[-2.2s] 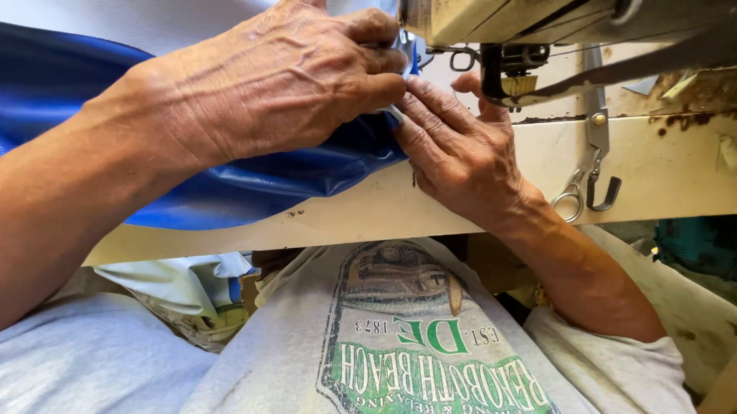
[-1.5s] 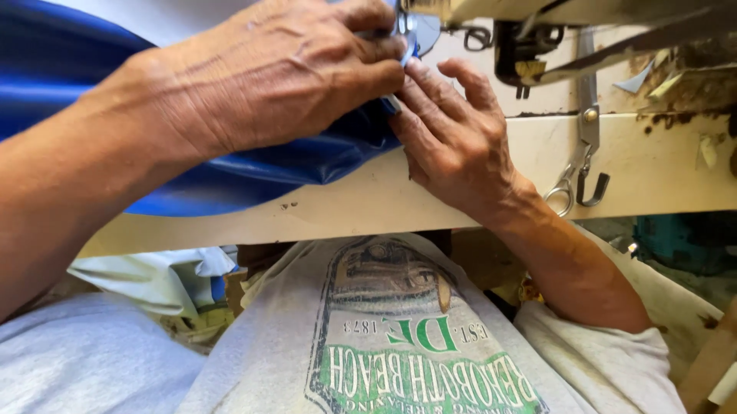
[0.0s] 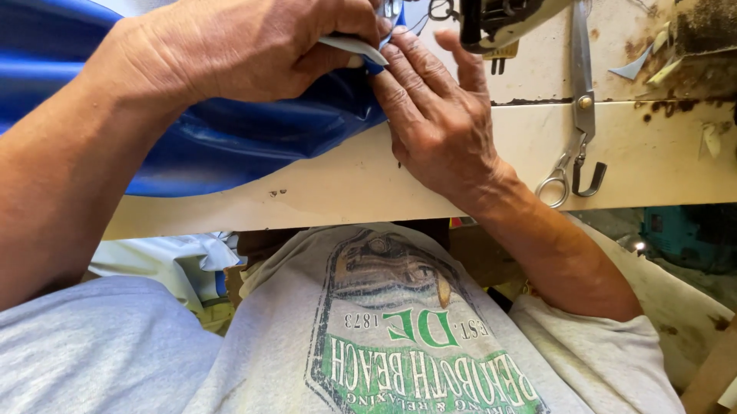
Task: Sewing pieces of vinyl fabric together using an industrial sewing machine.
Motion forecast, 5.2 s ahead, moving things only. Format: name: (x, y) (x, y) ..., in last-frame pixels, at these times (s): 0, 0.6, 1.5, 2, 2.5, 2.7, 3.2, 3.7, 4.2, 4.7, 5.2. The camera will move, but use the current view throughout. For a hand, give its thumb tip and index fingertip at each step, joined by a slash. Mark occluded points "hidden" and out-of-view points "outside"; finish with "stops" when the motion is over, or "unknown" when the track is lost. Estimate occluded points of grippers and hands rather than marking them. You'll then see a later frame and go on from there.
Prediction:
blue vinyl fabric with pale backing: (196, 98) (160, 53) (153, 64) (148, 79) (152, 81) (141, 86) (136, 70) (150, 60) (167, 65) (180, 69) (190, 78)
left hand: (359, 61)/(394, 41) (376, 65)/(370, 62) (378, 32)/(399, 11) unknown
right hand: (400, 93)/(374, 63) (382, 96)/(373, 75) (397, 93)/(366, 84) (379, 64)/(376, 61) (386, 74)/(395, 84) (399, 96)/(365, 80) (386, 108)/(369, 85) (394, 103)/(380, 89) (397, 104)/(388, 84) (386, 100)/(382, 90) (383, 113)/(380, 90)

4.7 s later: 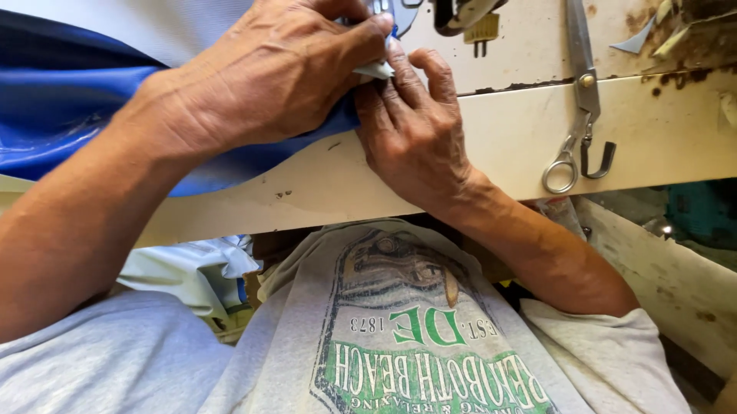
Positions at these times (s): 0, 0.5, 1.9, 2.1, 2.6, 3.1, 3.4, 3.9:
blue vinyl fabric with pale backing: (150, 80) (161, 88) (143, 82) (148, 95) (93, 125) (131, 92) (148, 80) (160, 79)
left hand: (371, 76)/(376, 53) (348, 57)/(358, 48) (341, 61)/(345, 57) (274, 61)/(245, 19) (248, 72)/(284, 50) (338, 95)/(338, 95) (360, 111)/(347, 108) (345, 118)/(363, 111)
right hand: (363, 93)/(359, 83) (363, 107)/(358, 83) (361, 89)/(347, 69) (329, 105)/(338, 71) (317, 127)/(315, 146) (366, 131)/(342, 111) (361, 141)/(342, 121) (358, 133)/(338, 120)

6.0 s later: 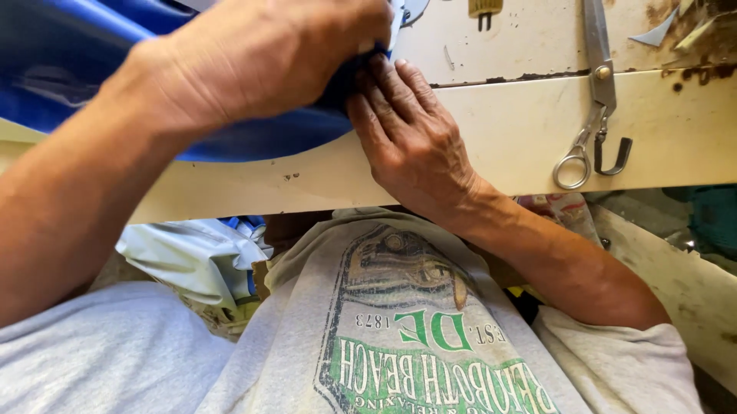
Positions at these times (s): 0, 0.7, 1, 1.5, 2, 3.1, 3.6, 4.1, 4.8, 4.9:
blue vinyl fabric with pale backing: (161, 63) (160, 51) (151, 50) (152, 57) (152, 54) (158, 65) (150, 73) (160, 63) (207, 57) (204, 65)
right hand: (366, 111)/(353, 91) (363, 111)/(344, 85) (370, 99)/(347, 75) (374, 114)/(352, 89) (369, 87)/(354, 67) (381, 69)/(365, 46) (377, 73)/(365, 41) (357, 79)/(349, 64) (361, 75)/(346, 69) (348, 78)/(338, 79)

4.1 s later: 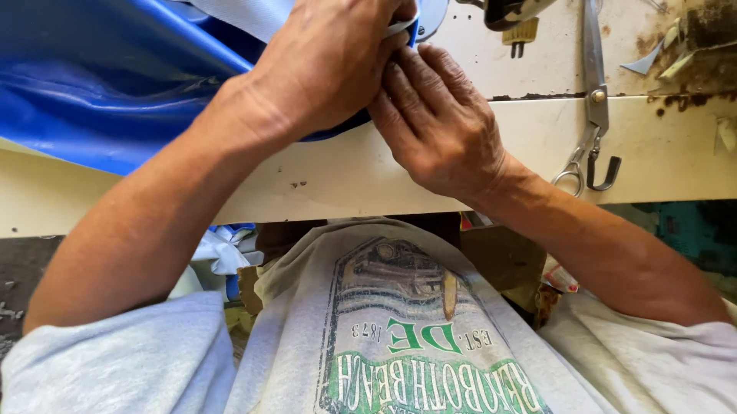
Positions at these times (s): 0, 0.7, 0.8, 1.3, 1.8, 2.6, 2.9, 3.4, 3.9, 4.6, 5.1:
blue vinyl fabric with pale backing: (173, 69) (225, 66) (222, 73) (190, 129) (197, 134) (199, 123) (198, 117) (188, 109) (178, 104) (183, 99) (187, 99)
left hand: (392, 35)/(395, 19) (208, 30)/(221, 25) (215, 41)/(221, 34) (364, 217)/(372, 224) (372, 89)/(371, 62) (369, 55)/(371, 57) (393, 63)/(387, 65) (399, 77)/(385, 73) (399, 83)/(390, 73) (404, 56)/(400, 43) (410, 52)/(405, 52)
right hand: (379, 94)/(370, 79) (381, 91)/(367, 84) (369, 92)/(358, 93) (399, 154)/(391, 155) (406, 158)/(379, 134) (412, 120)/(385, 87) (396, 133)/(384, 98) (397, 129)/(379, 102) (399, 122)/(380, 103) (405, 98)/(384, 77) (413, 87)/(388, 73)

